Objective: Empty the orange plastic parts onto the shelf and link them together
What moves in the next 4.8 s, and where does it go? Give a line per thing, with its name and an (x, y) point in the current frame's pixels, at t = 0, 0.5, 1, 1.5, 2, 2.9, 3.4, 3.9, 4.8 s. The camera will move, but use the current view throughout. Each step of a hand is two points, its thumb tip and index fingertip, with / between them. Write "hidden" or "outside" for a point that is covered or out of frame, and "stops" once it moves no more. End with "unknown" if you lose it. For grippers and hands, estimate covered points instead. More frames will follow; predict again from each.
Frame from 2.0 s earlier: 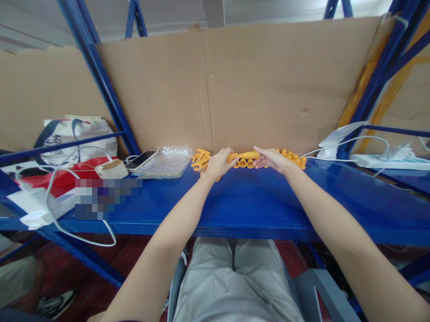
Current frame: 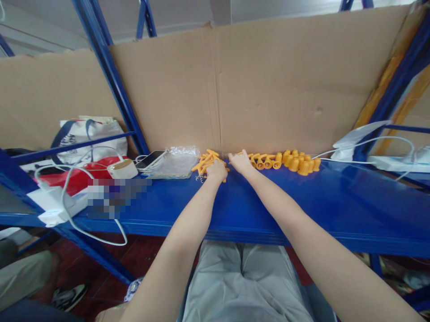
orange T-handle with metal spiral: (223, 178) (223, 178) (223, 179) (223, 180) (223, 182) (243, 175) (241, 180) (244, 177) (245, 169)
orange plastic corkscrew sleeve: hidden hidden hidden (282, 156) (279, 155) (280, 156) (280, 151) (272, 171) (263, 167)
right hand: (230, 161)/(230, 157) (233, 161)/(230, 155) (285, 158)/(280, 156) (280, 157)/(281, 155) (278, 157)/(274, 155) (275, 158)/(276, 158) (278, 152)/(279, 150) (274, 174)/(268, 170) (260, 169)/(255, 166)

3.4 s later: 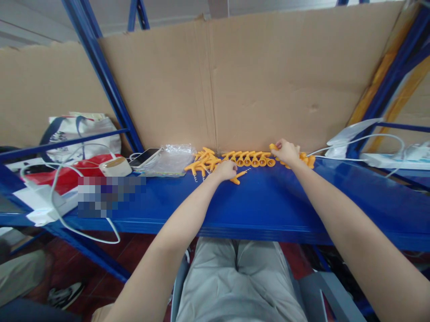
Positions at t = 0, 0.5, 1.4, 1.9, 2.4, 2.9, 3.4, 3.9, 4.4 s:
orange T-handle with metal spiral: (235, 178) (239, 174) (240, 166) (240, 165) (241, 166) (240, 165) (238, 163) (238, 160) (238, 158)
orange plastic corkscrew sleeve: (274, 148) (266, 168) (258, 164) (257, 162) (257, 161) (256, 161) (254, 161) (254, 159) (255, 157)
left hand: (232, 173)/(237, 173) (235, 178)/(232, 179) (235, 170)/(236, 166) (236, 168)/(237, 171) (237, 168)/(236, 172) (236, 167)/(237, 170) (236, 167)/(236, 163) (236, 163)/(237, 158) (239, 161)/(236, 157)
right hand: (273, 149)/(273, 147) (269, 171)/(263, 168) (255, 167)/(249, 164) (255, 164)/(249, 161) (259, 163)/(253, 157) (256, 160)/(253, 159) (257, 163)/(254, 156) (256, 155)/(257, 159) (257, 156)/(260, 160)

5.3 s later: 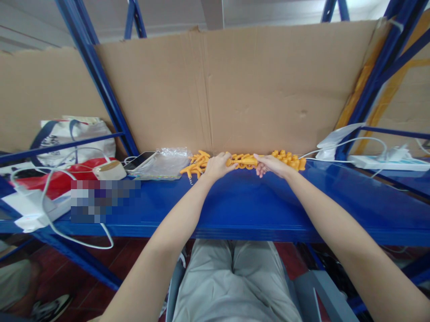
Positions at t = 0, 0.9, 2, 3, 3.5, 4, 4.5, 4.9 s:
orange T-handle with metal spiral: (233, 161) (233, 158) (232, 158) (233, 157) (263, 150) (263, 158) stops
orange plastic corkscrew sleeve: (249, 160) (248, 159) (247, 158) (249, 156) (275, 151) (272, 159) (272, 163) (272, 164)
left hand: (236, 164)/(230, 159) (235, 162)/(231, 158) (234, 161)/(230, 158) (236, 160)/(232, 154) (229, 166)/(228, 163) (230, 168)/(229, 168) stops
right hand: (250, 153)/(253, 167) (250, 153)/(256, 166) (248, 158)/(251, 159) (251, 149)/(253, 155) (272, 155)/(271, 149) (271, 163)/(268, 155) (271, 167)/(269, 164) (271, 167)/(270, 166)

